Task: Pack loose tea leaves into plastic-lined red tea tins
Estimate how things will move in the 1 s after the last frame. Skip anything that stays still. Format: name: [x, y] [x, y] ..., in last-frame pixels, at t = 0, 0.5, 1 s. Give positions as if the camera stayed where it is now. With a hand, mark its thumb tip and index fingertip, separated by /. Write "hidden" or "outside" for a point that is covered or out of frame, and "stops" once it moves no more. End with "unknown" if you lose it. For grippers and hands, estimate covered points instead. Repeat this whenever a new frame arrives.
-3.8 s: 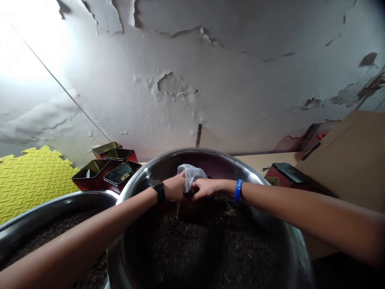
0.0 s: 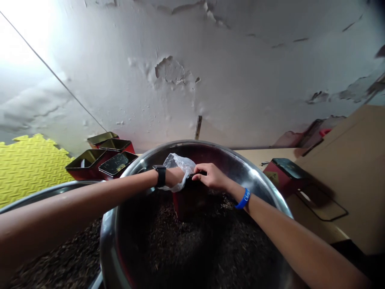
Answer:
clear plastic liner bag: [179, 170] [181, 169] [187, 173]
right hand: [193, 178]/[197, 178] [191, 182]/[195, 178] [183, 190]/[191, 193]

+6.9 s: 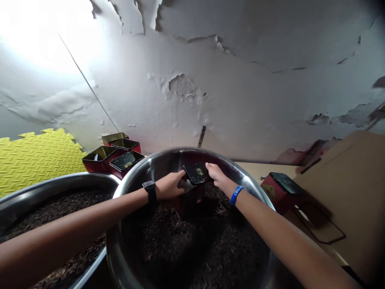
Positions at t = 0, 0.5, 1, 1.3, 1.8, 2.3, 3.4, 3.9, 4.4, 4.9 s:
clear plastic liner bag: [188, 186] hidden hidden hidden hidden hidden hidden [190, 183] [191, 177] [184, 176]
black tin lid with gold print: [197, 173] [186, 178] [185, 180] [185, 181] [184, 183] [183, 185] [186, 185] [213, 188] [214, 193] [214, 193]
left hand: [183, 187]/[188, 180] [177, 192]/[176, 194] [174, 181]/[173, 179] [178, 205]/[178, 204] [175, 173]/[177, 183] [174, 174]/[173, 180] [176, 173]/[176, 177] [186, 184]/[186, 178] [185, 161]/[185, 160] [171, 164]/[173, 161]
right hand: [206, 163]/[204, 169] [196, 166]/[193, 169] [195, 167]/[191, 167] [195, 167]/[191, 167] [192, 170]/[191, 168] [182, 172]/[182, 174] [194, 197]/[178, 172] [208, 177]/[213, 170] [200, 168]/[196, 171] [192, 181]/[194, 178]

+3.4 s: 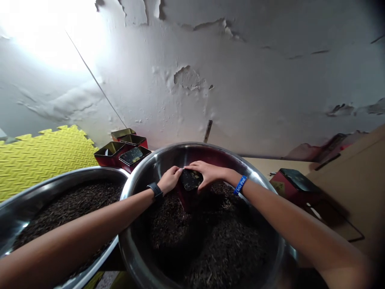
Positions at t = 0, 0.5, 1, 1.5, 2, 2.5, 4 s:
clear plastic liner bag: hidden [196, 179] [197, 173] [190, 171] [193, 176] [199, 173] [193, 172]
black tin lid with gold print: [191, 180] [219, 184] [220, 189] [220, 189] [220, 189] hidden hidden
left hand: [182, 169]/[182, 173] [192, 179]/[192, 173] [190, 156]/[190, 155] [176, 160]/[179, 156] [185, 189]/[188, 174] [182, 189]/[191, 171] [206, 197]/[210, 189]
right hand: [199, 192]/[184, 168] [214, 172]/[219, 166] [206, 164]/[202, 166] [198, 177]/[200, 173] [197, 168]/[201, 169] [208, 196]/[206, 190] unknown

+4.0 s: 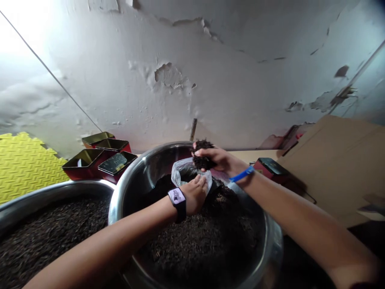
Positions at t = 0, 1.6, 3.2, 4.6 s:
red tea tin: [191, 194] [191, 194] [188, 194] [181, 192]
black tin lid with gold print: hidden hidden [204, 158] [190, 173]
left hand: [204, 196]/[207, 187] [180, 160]/[180, 159] [197, 173]/[196, 170] [181, 166]/[174, 173]

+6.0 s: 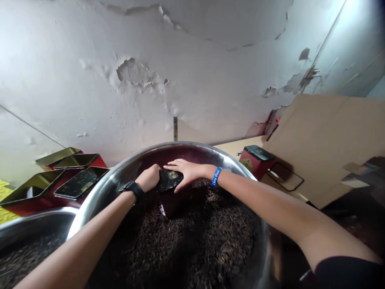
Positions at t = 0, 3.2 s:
steel basin of tea leaves: [33, 253] [135, 115]
left hand: [161, 167]/[162, 171] outside
right hand: [178, 193]/[163, 166] [221, 97]/[221, 102]

